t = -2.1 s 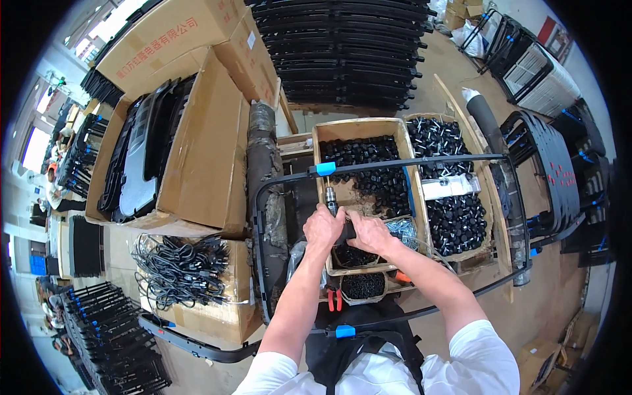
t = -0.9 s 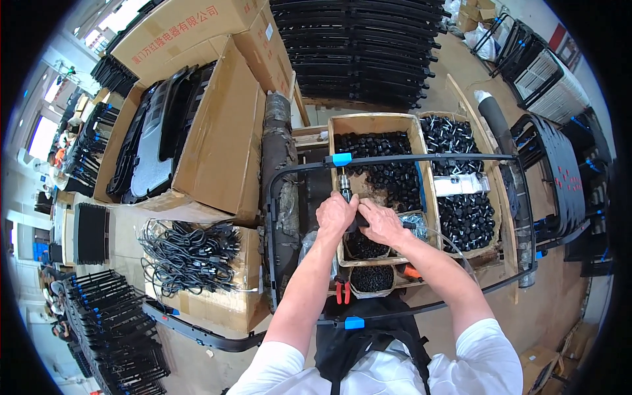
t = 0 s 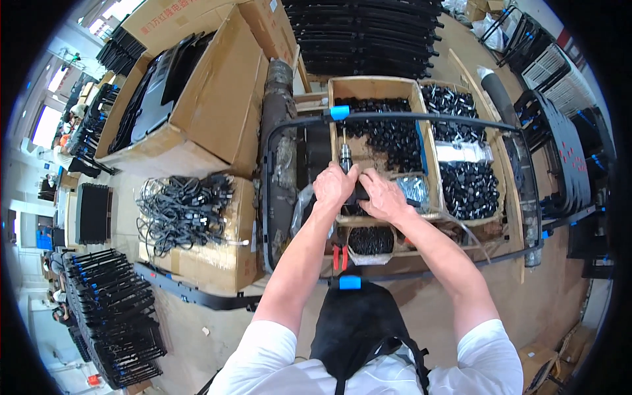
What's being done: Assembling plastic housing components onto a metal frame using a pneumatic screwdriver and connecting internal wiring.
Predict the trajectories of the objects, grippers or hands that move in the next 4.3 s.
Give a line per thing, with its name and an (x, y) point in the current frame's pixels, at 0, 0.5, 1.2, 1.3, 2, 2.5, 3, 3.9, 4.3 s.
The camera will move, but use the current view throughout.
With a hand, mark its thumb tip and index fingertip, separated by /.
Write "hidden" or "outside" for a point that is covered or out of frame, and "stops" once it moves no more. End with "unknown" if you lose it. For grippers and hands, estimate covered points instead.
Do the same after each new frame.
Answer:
black pneumatic screwdriver: (350, 176) (345, 325) (338, 311) (339, 309) (339, 302) (339, 303) (338, 309) (348, 309) (350, 306)
left hand: (360, 169)/(340, 174) (351, 322)/(348, 321) (343, 300)/(340, 301) (344, 299)/(340, 299) (346, 292)/(336, 291) (344, 294)/(336, 294) (344, 302)/(340, 303) (354, 298)/(349, 301) (354, 292)/(348, 293)
right hand: (366, 205)/(366, 182) (362, 349)/(359, 327) (349, 331)/(354, 307) (351, 330)/(355, 306) (352, 324)/(353, 301) (348, 326)/(347, 310) (349, 332)/(348, 316) (358, 327)/(365, 304) (358, 325)/(368, 299)

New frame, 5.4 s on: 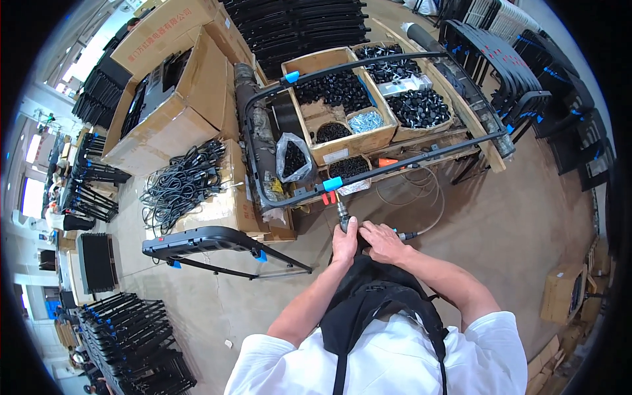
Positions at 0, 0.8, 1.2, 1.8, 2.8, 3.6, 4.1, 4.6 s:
black pneumatic screwdriver: (352, 229) (447, 174) (451, 150) stops
black round-headed foot bolt: hidden hidden (422, 107) (439, 44) stops
black round-headed foot bolt: hidden hidden hidden (428, 101) (506, 140) (505, 139) (502, 141) (503, 145)
left hand: (352, 218)/(350, 227) (416, 141)/(414, 140) (418, 111)/(415, 110) (436, 49)/(433, 47) (439, 52)/(442, 51) (442, 53)/(443, 52) stops
right hand: (368, 248)/(365, 236) (447, 195)/(452, 177) (455, 169)/(455, 155) (432, 107)/(433, 104) (508, 145)/(508, 137) (502, 139)/(506, 140) (499, 137)/(511, 149) (505, 150)/(513, 148)

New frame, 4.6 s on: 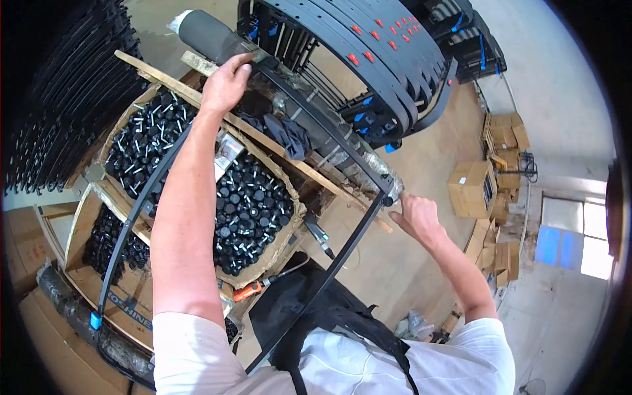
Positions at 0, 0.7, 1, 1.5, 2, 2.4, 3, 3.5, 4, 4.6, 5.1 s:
black round-headed foot bolt: (250, 63) (270, 62) (253, 69) (253, 69) (253, 69) (253, 69) (253, 69) (253, 69) hidden hidden hidden
black knob bolt: hidden hidden hidden hidden hidden (147, 132) (118, 171) (219, 311) (232, 332) (255, 345) (293, 328)
black knob bolt: hidden hidden hidden hidden hidden hidden (160, 127) (130, 150) (127, 213) (122, 204) (114, 197)
left hand: (257, 63)/(256, 53) (275, 72)/(253, 41) (176, 57)/(157, 51) (265, 63)/(242, 67) (247, 74)/(240, 69) (153, 148)/(153, 128) (114, 170)/(121, 160) (222, 317)/(220, 300) (238, 337)/(230, 322) (261, 351)/(250, 340) (302, 333)/(292, 324)
right hand: (393, 214)/(404, 201) (382, 202)/(397, 207) (379, 200)/(396, 209) (382, 206)/(398, 193) (392, 198)/(403, 205) (383, 180)/(398, 186) (163, 125)/(166, 120) (136, 157)/(131, 149) (134, 212)/(127, 207) (117, 208)/(131, 182) (107, 207)/(111, 186)

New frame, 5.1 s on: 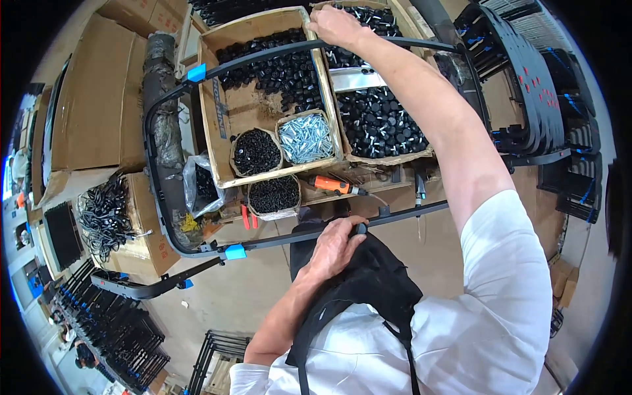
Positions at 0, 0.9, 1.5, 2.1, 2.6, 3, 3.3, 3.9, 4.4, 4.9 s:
black knob bolt: (360, 229) (375, 219) (380, 226) stops
black knob bolt: (314, 27) (327, 38) (328, 40) (333, 35) (326, 33) (330, 32) (333, 28) (334, 35) (352, 32) (329, 34)
left hand: (363, 240)/(364, 223) (375, 229)/(377, 224) (375, 239)/(382, 226) (373, 228)/(381, 207) (378, 239)/(379, 219) (376, 239)/(378, 216) (378, 238)/(377, 213) (381, 241)/(376, 218) (381, 241)/(379, 211) (376, 238)/(381, 218)
right hand: (306, 24)/(316, 21) (319, 35)/(341, 31) (331, 40)/(343, 32) (340, 32)/(342, 25) (316, 29)/(343, 25) (325, 34)/(342, 24) (323, 31)/(338, 19) (350, 41)/(354, 27) (353, 30)/(355, 28) (349, 35)/(350, 35)

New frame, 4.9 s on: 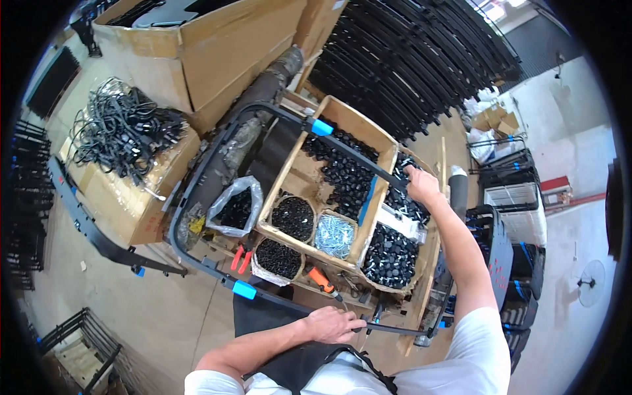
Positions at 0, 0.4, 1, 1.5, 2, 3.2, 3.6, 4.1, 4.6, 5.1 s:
black power cord: hidden hidden (121, 131) (107, 122) (79, 94) (282, 305) (277, 286) (281, 287) (279, 298) (307, 302)
left hand: (354, 335)/(364, 323) (363, 338)/(366, 322) (119, 137)/(115, 143) (106, 119)/(111, 124) (91, 89)/(94, 91) (278, 322)/(281, 317) (271, 297)/(272, 295) (272, 301)/(274, 299) (266, 310)/(268, 299) (228, 279)/(236, 259)
right hand: (419, 189)/(417, 189) (406, 183)/(414, 174) (358, 325)/(369, 319) (362, 330)/(380, 317) (371, 325)/(378, 314) (373, 327)/(374, 324) (370, 326)/(374, 323) (360, 336)/(371, 329) (361, 299)/(367, 302) (311, 326)/(299, 320)

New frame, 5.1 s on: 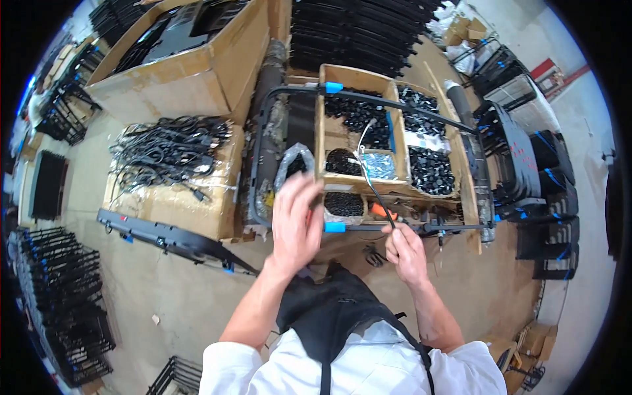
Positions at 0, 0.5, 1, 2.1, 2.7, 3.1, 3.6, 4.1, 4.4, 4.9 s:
black power cord: (385, 212) (394, 247) (370, 272) (307, 270) (307, 266) (305, 267) (305, 268) (298, 266) (293, 254) (287, 249)
left hand: (323, 213)/(325, 188) (352, 223)/(360, 213) (337, 258)/(338, 251) (287, 236)/(292, 242) (282, 235)/(291, 238) (283, 235)/(291, 242) (284, 240)/(292, 244) (295, 276)/(298, 269) (294, 261)/(301, 263) (286, 263)/(294, 266)
right hand: (397, 230)/(386, 231) (411, 261)/(400, 264) (385, 279)/(379, 288) (326, 278)/(322, 287) (326, 277)/(320, 285) (322, 278)/(318, 286) (320, 281)/(316, 289) (306, 269)/(297, 275) (299, 265)/(307, 274) (295, 192)/(297, 203)

